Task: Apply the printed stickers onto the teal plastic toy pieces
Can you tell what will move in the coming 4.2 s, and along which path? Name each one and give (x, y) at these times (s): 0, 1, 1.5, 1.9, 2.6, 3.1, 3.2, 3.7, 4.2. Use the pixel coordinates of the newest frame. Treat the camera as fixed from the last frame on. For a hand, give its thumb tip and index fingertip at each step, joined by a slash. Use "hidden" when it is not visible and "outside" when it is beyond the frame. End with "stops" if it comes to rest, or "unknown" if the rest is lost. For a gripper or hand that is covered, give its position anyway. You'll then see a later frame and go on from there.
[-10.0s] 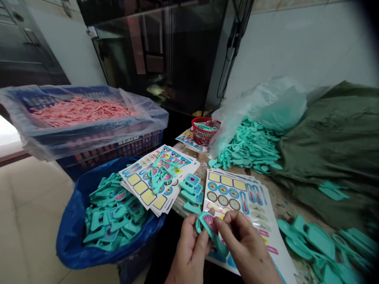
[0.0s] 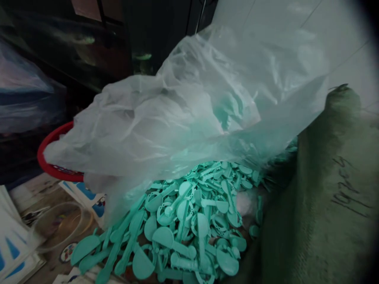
green woven sack: (326, 201) (326, 201) (346, 217) (375, 241) outside stops

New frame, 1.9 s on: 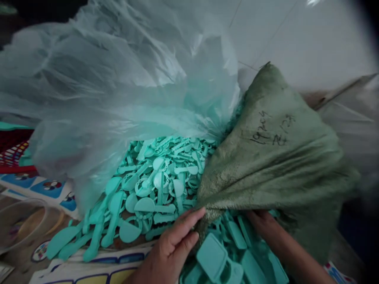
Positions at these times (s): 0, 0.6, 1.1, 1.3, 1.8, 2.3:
green woven sack: (278, 158) (300, 169) stops
sticker sheet with empty yellow squares: (95, 276) (95, 276) outside outside outside outside
heap of teal toy pans: hidden (223, 255) (234, 251) stops
left hand: (196, 234)/(201, 211) (193, 232)/(198, 201) outside/(88, 256) unknown

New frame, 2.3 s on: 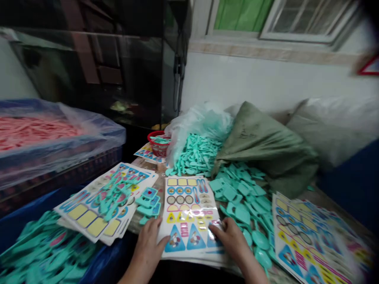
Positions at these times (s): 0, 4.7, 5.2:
teal toy piece with half-round head: hidden (179, 250) (161, 251)
sticker sheet with empty yellow squares: (188, 217) (273, 213) (273, 213)
left hand: (164, 235)/(161, 220) (181, 257)/(186, 247) (163, 232)/(169, 232)
right hand: (213, 224)/(220, 227) (188, 241)/(184, 241) (188, 224)/(186, 224)

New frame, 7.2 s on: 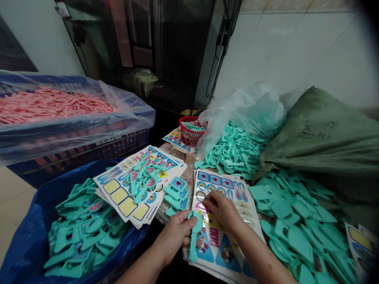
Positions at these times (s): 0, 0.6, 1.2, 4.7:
pink half-round sticker: (202, 206) (205, 210) (209, 229) hidden
left hand: (199, 216)/(200, 218) (199, 217)/(201, 217) (195, 222)/(200, 210) (197, 211)/(196, 198)
right hand: (206, 201)/(208, 205) (207, 208)/(214, 212) (213, 223)/(218, 235) (228, 213)/(220, 216)

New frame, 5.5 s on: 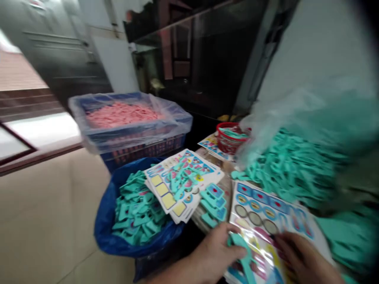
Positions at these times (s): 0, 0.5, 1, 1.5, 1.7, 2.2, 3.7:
teal toy piece with half-round head: (244, 256) (244, 244) (246, 248) (246, 252) (246, 251) (245, 250) (257, 259)
pink half-round sticker: hidden hidden hidden hidden hidden (260, 231) (254, 251)
left hand: (245, 253)/(243, 234) (245, 245)/(249, 234) (250, 242)/(250, 235) (255, 236)/(251, 235) (255, 236)/(252, 234) (253, 234)/(251, 233) (249, 251)/(253, 236)

